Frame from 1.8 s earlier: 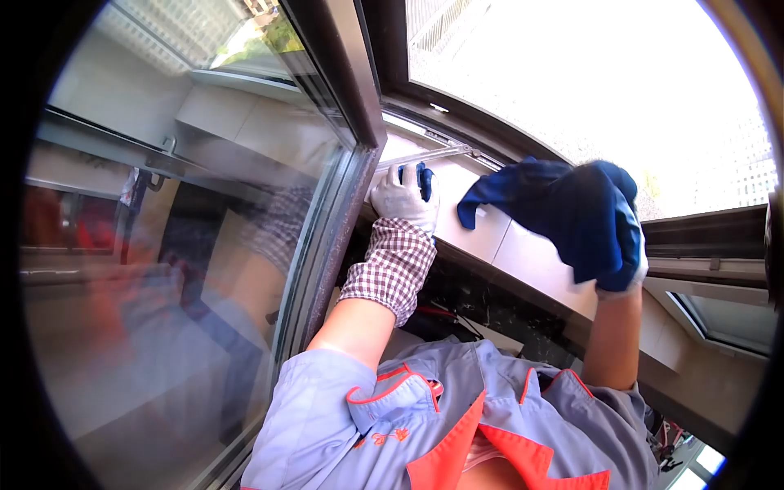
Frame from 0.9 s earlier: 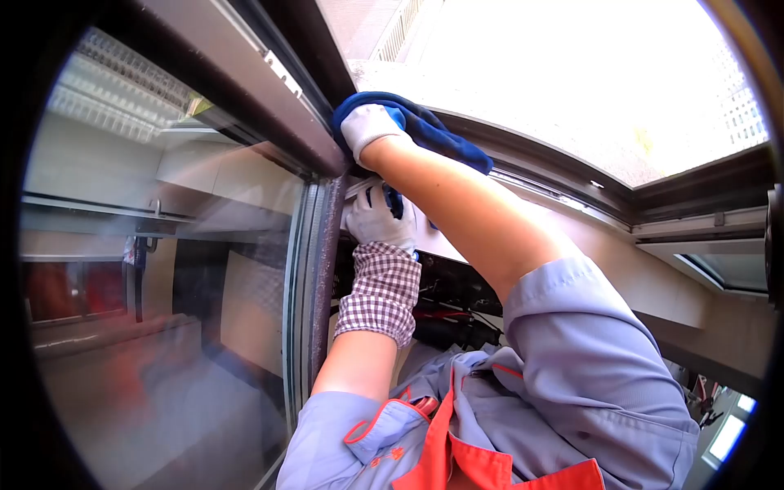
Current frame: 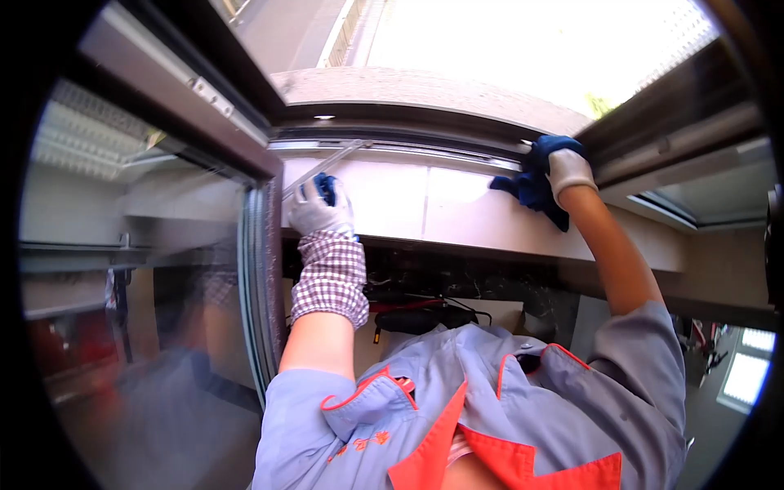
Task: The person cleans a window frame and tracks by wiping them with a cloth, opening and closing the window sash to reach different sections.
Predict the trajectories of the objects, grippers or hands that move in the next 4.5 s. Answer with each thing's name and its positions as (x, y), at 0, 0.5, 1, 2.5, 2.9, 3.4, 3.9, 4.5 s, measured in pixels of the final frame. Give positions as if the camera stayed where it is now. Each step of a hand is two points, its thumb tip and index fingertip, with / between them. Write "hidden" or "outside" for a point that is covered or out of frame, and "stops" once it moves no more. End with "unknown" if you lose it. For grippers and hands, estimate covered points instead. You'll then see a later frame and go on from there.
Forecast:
blue cleaning cloth: (535, 181) (544, 185) (508, 158) (336, 125) (328, 117) (438, 167) (541, 201) (560, 266)
left hand: (336, 183)/(309, 182) (335, 183)/(307, 180) (333, 181)/(309, 182) (337, 185)/(314, 178) (335, 185)/(313, 173) (334, 183)/(310, 179) (340, 180)/(316, 181) (539, 255)/(550, 248)
right hand: (548, 170)/(552, 167) (560, 174)/(559, 174) (452, 156)/(453, 139) (286, 137)/(282, 125) (297, 145)/(290, 136) (458, 149)/(452, 139) (575, 212)/(572, 189) (585, 311)/(580, 281)

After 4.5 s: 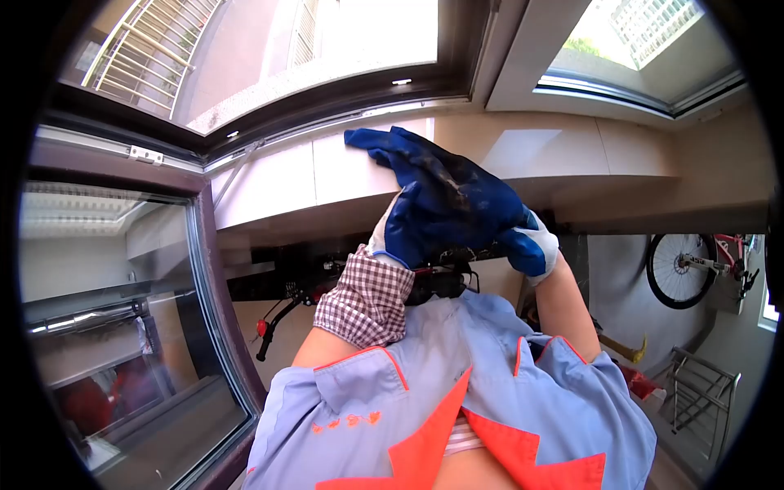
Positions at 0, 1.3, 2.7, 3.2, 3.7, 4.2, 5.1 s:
blue cleaning cloth: (447, 190) (469, 159) (334, 127) (455, 143) (310, 156) (250, 131) (253, 164)
left hand: (410, 184)/(442, 175) (265, 170)/(269, 163) (238, 180)/(229, 182) stops
right hand: (499, 235)/(482, 201) (497, 132)/(483, 118) (325, 115)/(336, 112) (431, 90)/(451, 90) (267, 128)/(280, 128) (214, 159)/(213, 148) (247, 142)/(245, 133)

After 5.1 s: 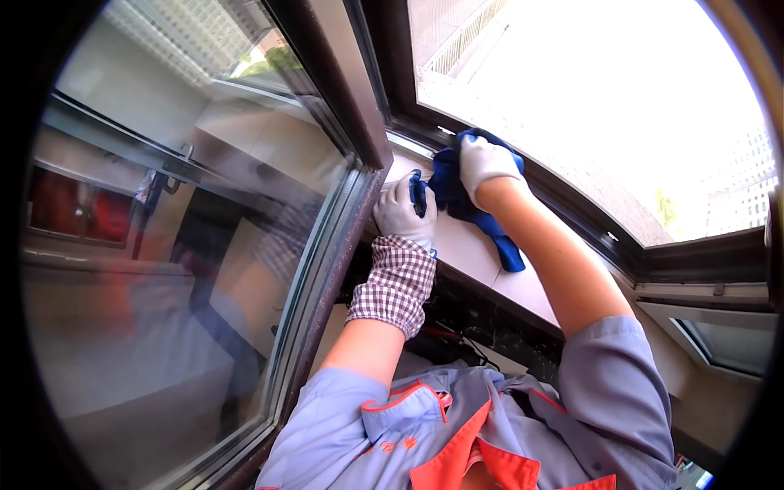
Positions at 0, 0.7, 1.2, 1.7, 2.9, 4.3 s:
blue cleaning cloth: (458, 190) (524, 229) (574, 284) (588, 317) (550, 257) (589, 276)
right hand: (474, 165)/(472, 150) (554, 215)/(557, 198) (619, 317)/(623, 296) (629, 352)/(619, 325) (565, 224)/(562, 216) (623, 277)/(624, 273)

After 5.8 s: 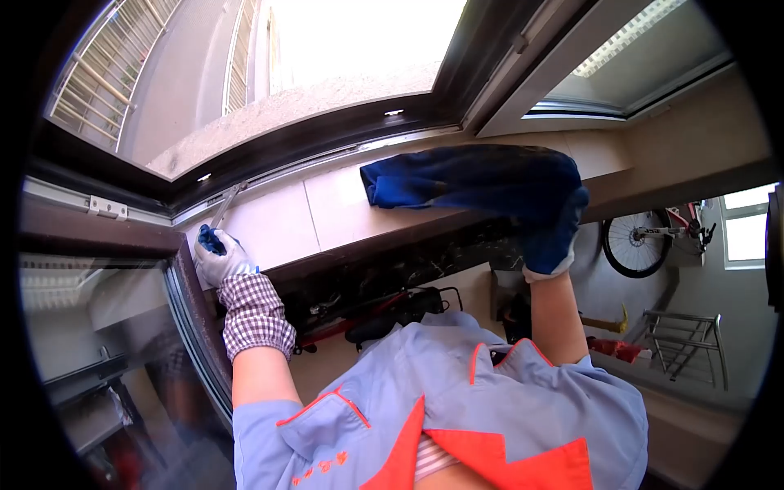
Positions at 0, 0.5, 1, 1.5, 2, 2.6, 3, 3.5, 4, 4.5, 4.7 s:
blue cleaning cloth: (484, 180) (426, 172) (412, 171) (411, 171) (356, 191) (382, 199) (392, 198) (381, 197) (404, 173) (388, 180) (349, 142)
right hand: (553, 188)/(527, 167) (443, 147)/(463, 150) (418, 147)/(430, 144) (442, 141)/(458, 145) (360, 159)/(375, 161) (446, 170)/(418, 158) (459, 163)/(451, 160) (388, 150)/(400, 143) (423, 124)/(427, 119) (376, 134)/(384, 131) (290, 162)/(298, 161)

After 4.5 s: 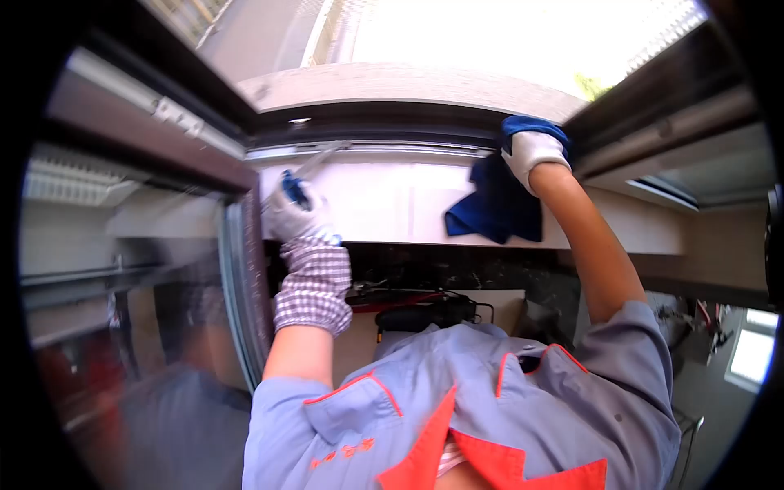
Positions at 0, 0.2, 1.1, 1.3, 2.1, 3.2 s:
blue cleaning cloth: (500, 196) (481, 146) (309, 127) (311, 125) (306, 127) (344, 148)
right hand: (504, 147)/(511, 147) (412, 141)/(418, 142) (270, 160)/(266, 151) (275, 161)/(270, 153) (270, 153)/(264, 147) (354, 128)/(334, 108)

